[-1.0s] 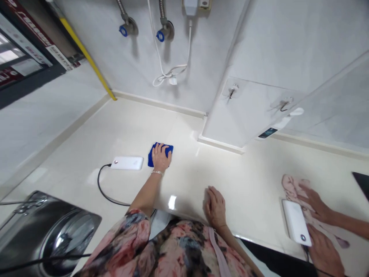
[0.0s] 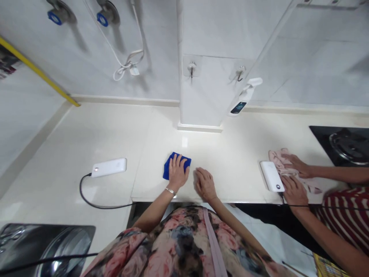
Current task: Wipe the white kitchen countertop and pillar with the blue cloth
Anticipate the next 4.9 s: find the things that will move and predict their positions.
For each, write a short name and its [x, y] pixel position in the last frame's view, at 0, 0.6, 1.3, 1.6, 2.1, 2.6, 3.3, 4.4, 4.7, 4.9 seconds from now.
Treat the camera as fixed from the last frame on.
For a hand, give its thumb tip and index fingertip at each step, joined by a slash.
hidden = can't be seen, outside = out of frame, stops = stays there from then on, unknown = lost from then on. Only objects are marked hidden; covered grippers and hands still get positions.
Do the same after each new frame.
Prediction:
blue cloth: [176, 166] [180, 181] [177, 185] [174, 209] hidden hidden [106, 256] [109, 213] [108, 210] [108, 217]
left hand: [187, 167]/[185, 160] [189, 190]/[192, 177] [184, 191]/[188, 184] [165, 207]/[169, 197] unknown

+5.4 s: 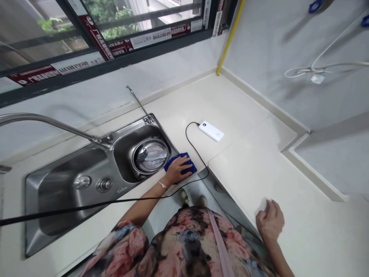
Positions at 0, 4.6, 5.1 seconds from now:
blue cloth: [180, 165] [170, 128] [175, 141]
left hand: [190, 173]/[192, 167] [178, 128]/[177, 122] [181, 145]/[182, 137]

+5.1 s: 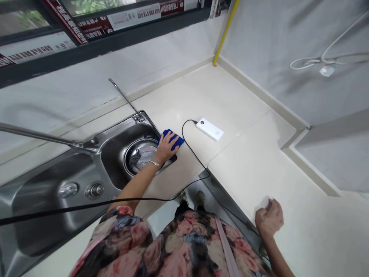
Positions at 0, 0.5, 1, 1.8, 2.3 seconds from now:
blue cloth: [171, 142] [176, 157] [178, 169] [186, 167] [186, 168]
left hand: [177, 146]/[179, 138] [182, 166]/[187, 158] [188, 181]/[191, 173] [197, 171]/[199, 165] [196, 174]/[198, 169]

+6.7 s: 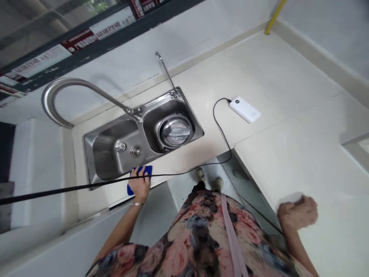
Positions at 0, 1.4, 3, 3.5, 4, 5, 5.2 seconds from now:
blue cloth: [140, 179] [207, 143] hidden hidden [216, 136] [210, 137] [206, 140]
left hand: [146, 173]/[144, 167] [215, 151]/[219, 148] unknown

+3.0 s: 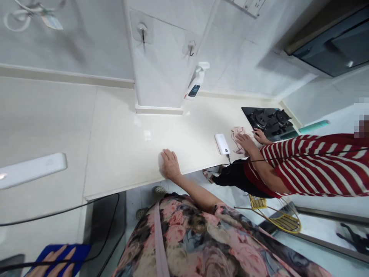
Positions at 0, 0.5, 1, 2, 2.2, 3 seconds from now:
blue cloth: hidden hidden [47, 245] [40, 258] [42, 267] outside

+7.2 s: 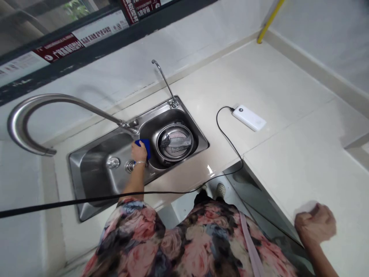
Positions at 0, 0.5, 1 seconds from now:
blue cloth: [143, 149] [147, 171] [216, 248]
left hand: [142, 142]/[135, 142] [149, 162]/[144, 164] [229, 230]/[222, 230]

